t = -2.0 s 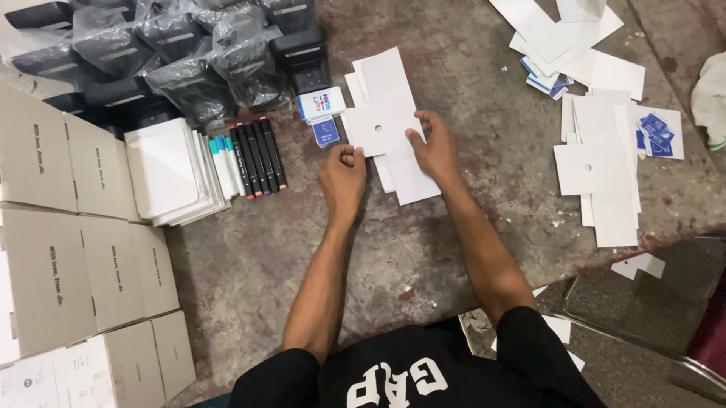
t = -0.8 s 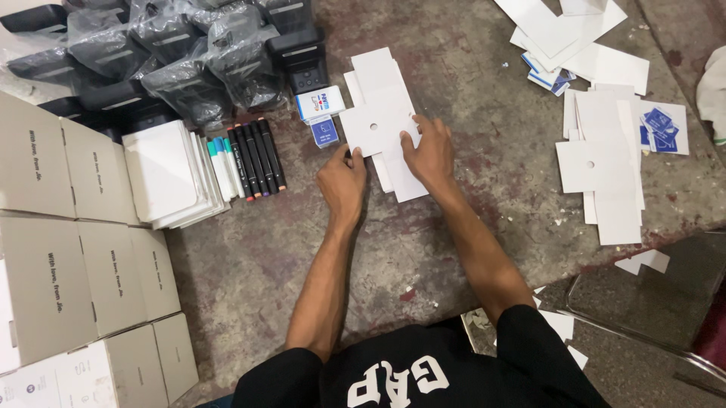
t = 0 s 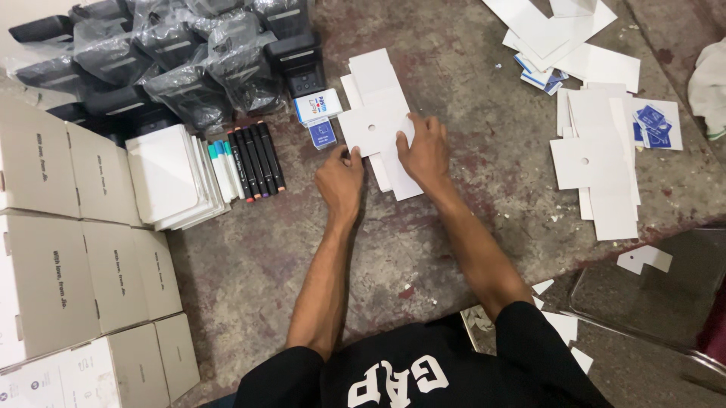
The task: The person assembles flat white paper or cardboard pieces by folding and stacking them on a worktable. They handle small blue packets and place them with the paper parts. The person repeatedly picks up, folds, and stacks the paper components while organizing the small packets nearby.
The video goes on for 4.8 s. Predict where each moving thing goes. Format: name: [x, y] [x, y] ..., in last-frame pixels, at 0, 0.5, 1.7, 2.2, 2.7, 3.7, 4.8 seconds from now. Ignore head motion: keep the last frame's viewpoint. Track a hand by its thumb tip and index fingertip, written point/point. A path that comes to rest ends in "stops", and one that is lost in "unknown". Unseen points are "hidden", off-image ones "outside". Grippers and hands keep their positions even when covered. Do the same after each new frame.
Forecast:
white T-shaped cardboard insert with round hole: [382, 124] [394, 124] [410, 124] [410, 124] hidden hidden hidden
white T-shaped cardboard insert with round hole: [599, 161] [599, 161] [579, 131] [398, 124] [381, 129] [386, 128] [414, 124]
left hand: [356, 150]/[348, 148] [405, 145]/[394, 137] [528, 166]/[513, 158] [377, 138]/[356, 125] [363, 147]/[336, 132] [384, 143]/[361, 130] [568, 196]/[565, 176]
right hand: [399, 136]/[410, 113] [457, 132]/[474, 117] [594, 154]/[602, 148] [424, 142]/[426, 122] [406, 140]/[412, 123] [418, 140]/[426, 124] [583, 196]/[654, 178]

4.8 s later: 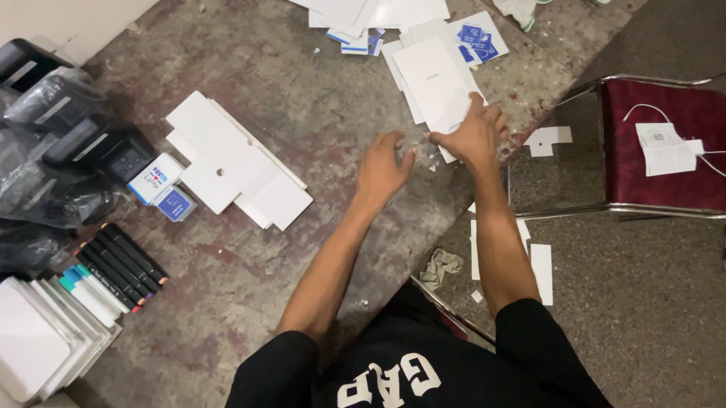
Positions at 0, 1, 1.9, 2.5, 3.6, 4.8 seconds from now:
white rectangular cardboard insert with window: [441, 91] [240, 154] [223, 163] [218, 170] [229, 162] hidden
white T-shaped cardboard insert with round hole: hidden [413, 105] [413, 105] [413, 105] [440, 83] [186, 181]
left hand: [412, 151]/[401, 133] [210, 191]/[193, 179] [212, 204]/[196, 197] [219, 193]/[203, 187] [403, 138]/[391, 125] [201, 196]/[183, 191]
right hand: [432, 138]/[477, 92] [260, 175]/[258, 150] [248, 183]/[245, 166] [262, 169]/[263, 152] [440, 125]/[469, 94] [235, 205]/[242, 167]

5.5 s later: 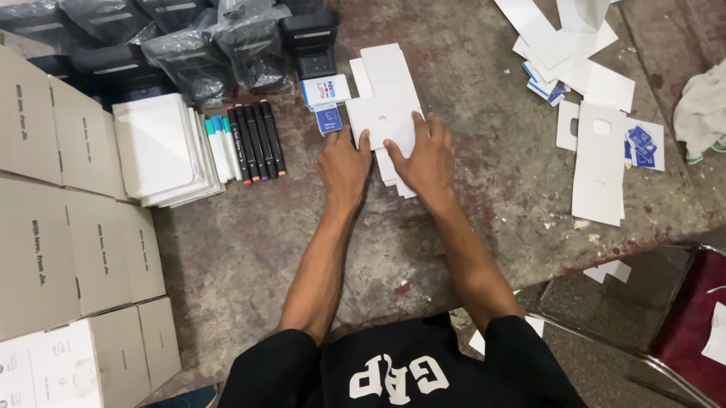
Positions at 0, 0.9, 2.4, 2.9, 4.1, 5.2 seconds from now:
left hand: [366, 132]/[349, 127] [358, 134]/[346, 130] [382, 175]/[370, 163] [385, 178]/[375, 163] [385, 176]/[373, 161] [382, 172]/[375, 163]
right hand: [387, 144]/[418, 114] [392, 123]/[414, 97] [418, 175]/[436, 137] [418, 203]/[420, 144] [410, 202]/[436, 137] [528, 110]/[555, 90]

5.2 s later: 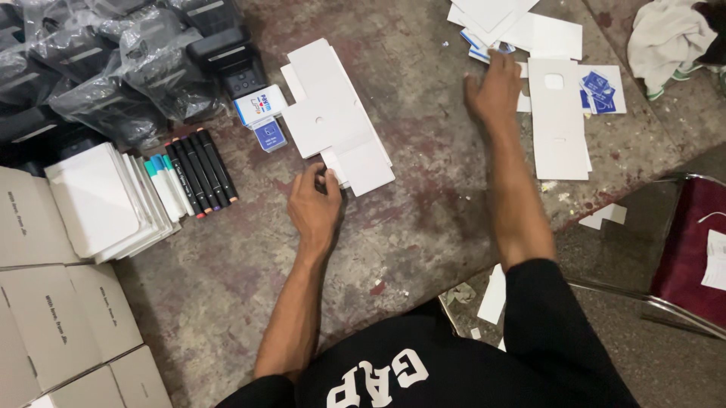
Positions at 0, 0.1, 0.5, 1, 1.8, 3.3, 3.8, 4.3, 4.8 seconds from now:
white and blue Paytm card: hidden hidden [465, 64] [459, 62] [429, 121] [272, 121] [258, 95] [260, 100] [256, 100]
white and blue Paytm card: hidden hidden hidden [447, 82] [414, 147] [416, 139] stops
long white cardboard strip: [471, 25] [471, 25] [480, 37] [462, 40] stops
left hand: [329, 172]/[321, 165] [328, 172]/[320, 165] [327, 172]/[320, 165] [327, 171]/[320, 166] [321, 170]/[316, 164] [252, 131]/[237, 125] [225, 112]/[218, 101] [232, 118]/[223, 106] [269, 106]/[251, 92]
right hand: [468, 76]/[491, 49] [468, 72]/[496, 38] [440, 94]/[460, 66] [448, 72]/[475, 38] [420, 137]/[438, 100] [289, 138]/[285, 99] [274, 107]/[272, 76] [276, 107]/[275, 83] [347, 103]/[346, 86]

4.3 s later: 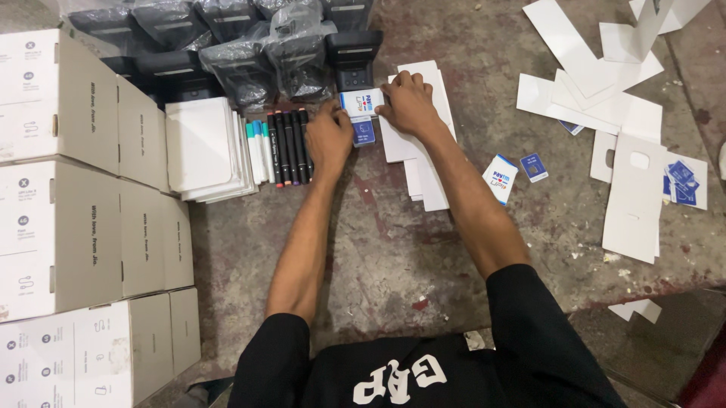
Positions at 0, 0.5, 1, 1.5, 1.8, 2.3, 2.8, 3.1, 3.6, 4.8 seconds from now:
white and blue Paytm card: [499, 179] [499, 179] [508, 176] [496, 117] [424, 117] [386, 95] [359, 95] [365, 98] [365, 98] hidden
white and blue Paytm card: hidden hidden hidden hidden [402, 120] [319, 113] [310, 118] [316, 118] [345, 100] [367, 87]
left hand: [342, 111]/[337, 99] [382, 110]/[371, 94] [465, 147]/[460, 127] [432, 139]/[422, 120] [398, 125]/[402, 113] [312, 125]/[318, 129] [301, 131]/[306, 131] [307, 130]/[311, 131] [327, 101]/[336, 101] [344, 100]/[343, 89]
right hand: [377, 113]/[384, 92] [447, 127]/[452, 112] [494, 186]/[515, 152] [512, 105]/[516, 100] [442, 103]/[437, 104] [404, 86]/[405, 72] [385, 82]/[387, 74] [391, 84]/[392, 74] [400, 88]/[395, 75] [384, 87]/[388, 73]

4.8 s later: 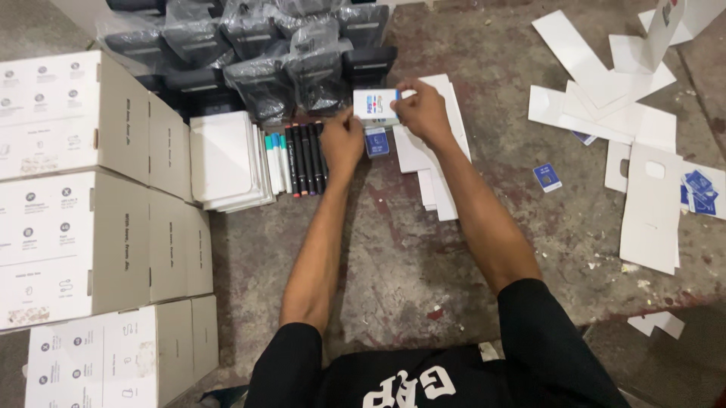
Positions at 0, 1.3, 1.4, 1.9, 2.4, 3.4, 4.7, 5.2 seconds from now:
small blue card: [547, 177] [547, 177] [547, 177] [552, 171] [540, 161] [378, 145] [381, 142] [396, 138]
left hand: [355, 117]/[353, 107] [371, 120]/[359, 111] [386, 120]/[374, 109] [492, 150]/[486, 135] [508, 170]/[502, 152] [358, 145]/[356, 137] [366, 153]/[367, 125] [386, 145]/[389, 120]
right hand: [393, 104]/[397, 91] [406, 106]/[406, 97] [417, 107]/[419, 99] [546, 173]/[557, 166] [530, 165]/[533, 164] [380, 159]/[387, 134] [376, 159]/[390, 140] [397, 149]/[408, 136]

